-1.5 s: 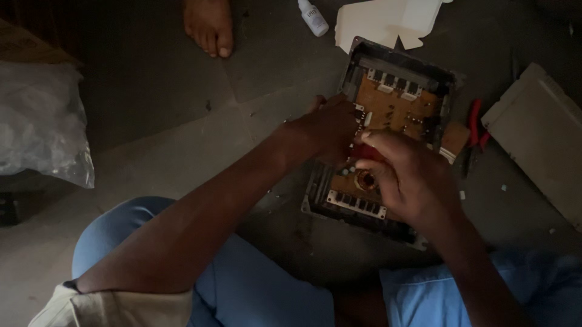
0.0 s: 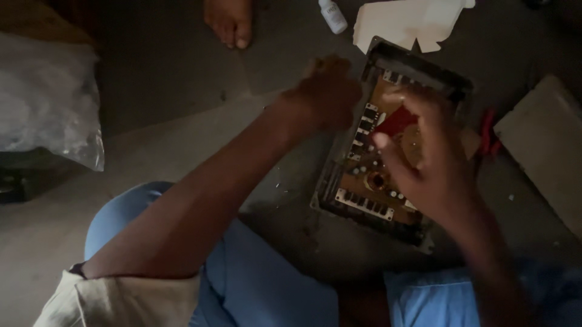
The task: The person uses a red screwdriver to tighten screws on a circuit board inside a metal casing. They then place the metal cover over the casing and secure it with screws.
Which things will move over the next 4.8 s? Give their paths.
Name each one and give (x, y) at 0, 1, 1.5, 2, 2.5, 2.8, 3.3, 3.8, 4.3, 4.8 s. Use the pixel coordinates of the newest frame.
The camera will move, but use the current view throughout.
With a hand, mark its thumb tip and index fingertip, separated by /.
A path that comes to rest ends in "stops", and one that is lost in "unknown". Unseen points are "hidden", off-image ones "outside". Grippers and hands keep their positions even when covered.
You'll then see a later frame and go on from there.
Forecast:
red screwdriver: (389, 126) (396, 136) (395, 138) (381, 141) (394, 133) (376, 149) (409, 130) (403, 132) (517, 102) (549, 93)
left hand: (340, 119)/(344, 105) (343, 115)/(346, 94) (342, 116)/(346, 96) (341, 111)/(343, 96) (335, 110)/(336, 92) (300, 67)/(298, 55) (220, 54)/(216, 42) (229, 80)/(224, 72) (261, 59)/(253, 53) (403, 95)/(405, 90)
right hand: (374, 142)/(392, 103) (370, 136)/(401, 107) (387, 152)/(403, 114) (379, 167)/(392, 122) (373, 142)/(402, 111) (372, 161)/(383, 121) (395, 138)/(439, 100) (381, 138)/(421, 107) (494, 93)/(502, 96) (573, 97)/(568, 91)

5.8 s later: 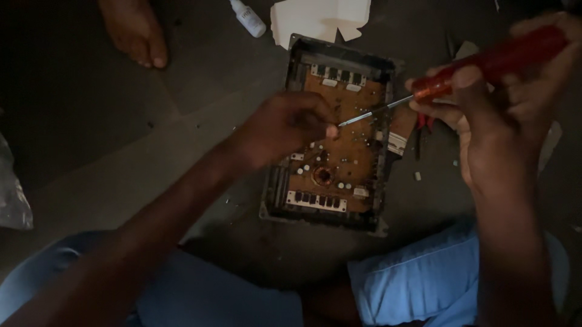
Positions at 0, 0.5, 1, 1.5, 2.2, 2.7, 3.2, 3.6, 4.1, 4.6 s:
red screwdriver: (447, 83) (413, 141) (391, 163) (383, 166) (383, 151) (395, 148) (388, 147) (395, 151) (389, 147) (385, 143)
left hand: (335, 134)/(332, 131) (333, 171)/(352, 160) (339, 177)/(355, 161) (342, 186)/(359, 161) (323, 126)/(337, 113) (319, 130)/(331, 117) (318, 130)/(328, 118) (315, 134)/(324, 123) (315, 135)/(321, 124) (313, 137)/(316, 125)
right hand: (465, 84)/(526, 36) (399, 146)/(441, 115) (378, 172)/(415, 145) (374, 173)/(407, 152) (363, 147)/(394, 115) (372, 152)/(399, 124) (373, 148)/(397, 116) (371, 141)/(399, 113) (355, 146)/(399, 108) (367, 148)/(395, 109)

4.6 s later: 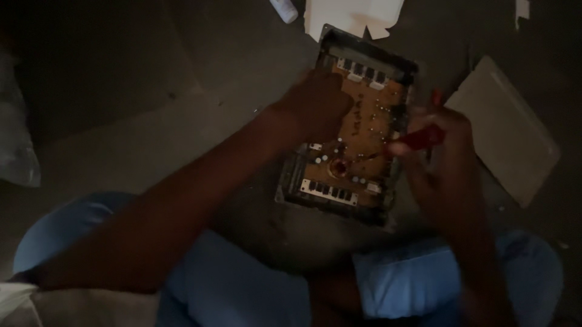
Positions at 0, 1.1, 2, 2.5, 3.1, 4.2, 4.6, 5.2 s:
red screwdriver: (411, 142) (409, 141) (420, 147) (415, 144) (407, 141) (470, 146) (448, 158) (430, 159)
left hand: (330, 129)/(334, 118) (383, 169)/(395, 158) (412, 167)/(417, 158) (412, 168)/(416, 155) (397, 163)/(400, 151) (298, 57)/(296, 55) (243, 57)/(227, 53) (162, 69)/(146, 70)
right hand: (392, 145)/(426, 110) (390, 133)/(419, 132) (414, 153)/(429, 134) (429, 141)/(446, 129) (423, 147)/(414, 127) (520, 131)/(513, 131) (492, 127)/(475, 139) (458, 129)/(456, 136)

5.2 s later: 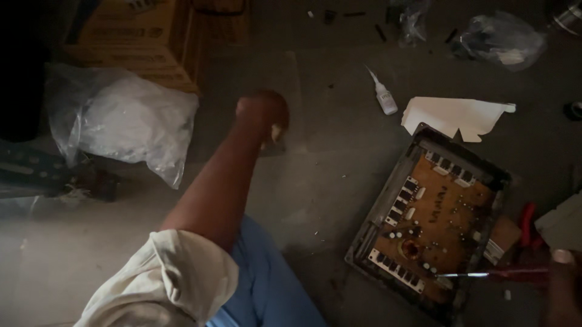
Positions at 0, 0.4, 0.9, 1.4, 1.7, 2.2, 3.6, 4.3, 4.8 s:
red screwdriver: (515, 273) (508, 273) (513, 275) outside outside (570, 285) outside outside (510, 197)
small metal screw: hidden hidden hidden hidden hidden hidden (473, 242) (461, 245) hidden
left hand: (279, 128)/(267, 126) (287, 145)/(274, 144) (295, 128)/(279, 128) (414, 198)/(419, 193) (457, 222)/(462, 214) (443, 209)/(456, 208) (462, 242)/(471, 237) (442, 245)/(463, 245) (408, 198)/(414, 197)
right hand: (554, 250)/(551, 258) (553, 254)/(553, 259) (561, 256)/(556, 261) outside outside outside outside outside (499, 197)/(555, 176)

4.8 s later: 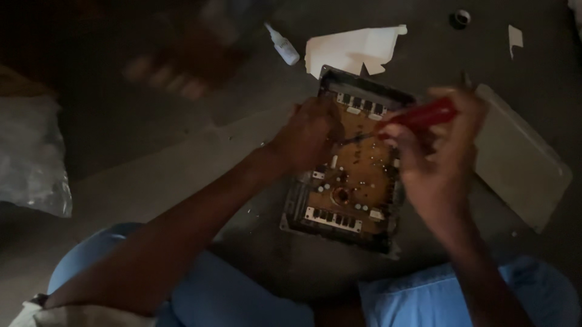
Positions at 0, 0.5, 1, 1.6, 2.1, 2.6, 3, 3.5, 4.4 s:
red screwdriver: (406, 121) (365, 130) (360, 132) (360, 119) (363, 127) (351, 123) (353, 126) (361, 116) (355, 125)
left hand: (331, 147)/(336, 144) (328, 160)/(332, 146) (321, 158)/(330, 143) (307, 118)/(315, 109) (259, 74)/(270, 69) (232, 63)/(232, 61) (198, 102)/(194, 105) (203, 116)/(198, 119) (205, 117)/(199, 119)
right hand: (398, 124)/(438, 89) (357, 138)/(384, 104) (352, 139)/(376, 103) (345, 131)/(368, 94) (342, 127)/(364, 87) (345, 128)/(355, 93) (352, 128)/(360, 98) (344, 121)/(370, 100) (348, 140)/(355, 98)

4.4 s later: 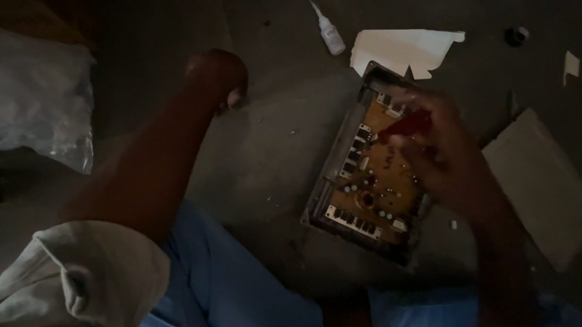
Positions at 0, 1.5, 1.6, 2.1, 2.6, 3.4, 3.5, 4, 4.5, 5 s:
red screwdriver: (400, 129) (411, 130) (412, 127) (413, 130) (402, 123) (413, 131) (410, 132) (412, 123) (469, 146) (506, 164)
left hand: (236, 94)/(230, 96) (240, 92)/(234, 92) (239, 94)/(233, 94) (238, 95)/(232, 95) (240, 97)/(234, 96) (237, 96)/(231, 95) (236, 99)/(230, 97) (241, 90)/(232, 95) outside/(310, 17) (308, 40)/(323, 52)
right hand: (390, 144)/(406, 101) (388, 122)/(421, 110) (384, 125)/(423, 109) (387, 121)/(422, 110) (399, 128)/(410, 101) (394, 124)/(425, 120) (382, 125)/(421, 104) (396, 117)/(422, 117) (463, 121)/(459, 122) (281, 243)/(270, 212)

